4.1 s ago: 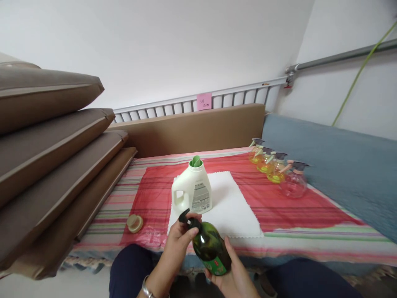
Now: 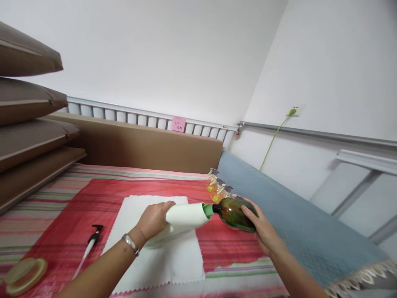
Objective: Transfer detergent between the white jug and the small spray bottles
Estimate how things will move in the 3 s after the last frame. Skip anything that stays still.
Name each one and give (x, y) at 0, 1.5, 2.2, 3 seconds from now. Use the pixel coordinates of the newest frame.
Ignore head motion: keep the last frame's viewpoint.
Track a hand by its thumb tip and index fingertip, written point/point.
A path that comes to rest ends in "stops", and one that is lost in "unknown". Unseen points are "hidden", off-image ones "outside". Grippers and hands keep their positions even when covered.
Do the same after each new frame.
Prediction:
dark green bottle: (236, 214) (230, 203) (211, 199) (209, 195)
right hand: (242, 204)/(242, 197) (227, 199)/(231, 184) (211, 212)/(202, 185) (207, 199)/(203, 177)

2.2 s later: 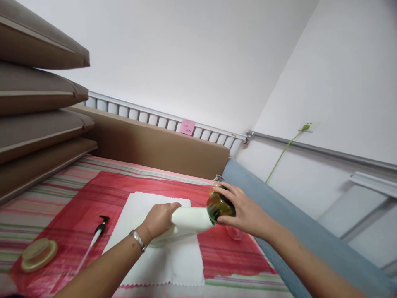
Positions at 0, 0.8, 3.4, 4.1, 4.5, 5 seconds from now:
dark green bottle: (221, 204) (220, 201) outside outside (136, 294) outside
black pump head with tube: (101, 227) (101, 227) (90, 208) (120, 237) (116, 244) (115, 245)
white detergent jug: (185, 223) (183, 221) (156, 215) stops
left hand: (171, 219)/(181, 208) (169, 217)/(178, 208) (97, 209)/(96, 207) (123, 251)/(122, 230) (116, 258)/(118, 236) (110, 261)/(113, 235)
right hand: (220, 217)/(213, 190) (217, 204)/(215, 182) (175, 283)/(160, 292) (169, 281)/(148, 293) (161, 286)/(135, 278) (170, 288)/(135, 279)

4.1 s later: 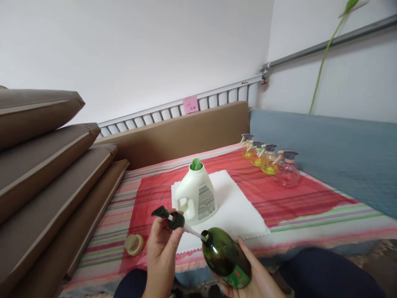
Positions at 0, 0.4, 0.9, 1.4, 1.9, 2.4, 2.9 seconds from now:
dark green bottle: (226, 258) (205, 252) (206, 262) (199, 262) (199, 266) (201, 263) (197, 266)
black pump head with tube: (171, 218) (172, 224) (170, 225) (165, 227) stops
left hand: (180, 227)/(172, 213) (178, 233)/(173, 219) (174, 236)/(169, 219) (169, 236)/(160, 221) stops
right hand: (231, 239)/(217, 251) (222, 242)/(199, 243) (230, 242)/(199, 243) (219, 244)/(192, 264) (225, 250)/(194, 250) (225, 256)/(195, 249) (221, 265)/(196, 248)

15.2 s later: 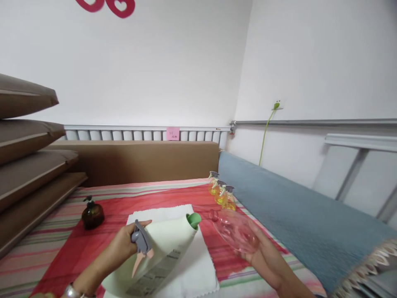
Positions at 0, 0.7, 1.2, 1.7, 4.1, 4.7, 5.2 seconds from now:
white detergent jug: (158, 255) (158, 256) (159, 256) (160, 256) (161, 212) stops
clear pink spray bottle: (234, 231) (225, 220) (225, 215) (223, 211) (212, 239) (175, 251) (178, 247)
grey and pink spray trigger head: (141, 241) (142, 247) (143, 248) (144, 248) (141, 218) (108, 213) (121, 212)
left hand: (138, 246)/(151, 224) (137, 253)/(150, 227) (137, 252)/(152, 228) (137, 253)/(153, 228) (149, 217)/(144, 206) (123, 200)/(124, 193) (135, 198)/(137, 191)
right hand: (244, 223)/(236, 215) (232, 206)/(226, 202) (225, 200)/(225, 194) (220, 197)/(222, 189) (218, 227)/(208, 226) (186, 236)/(177, 237) (191, 233)/(182, 234)

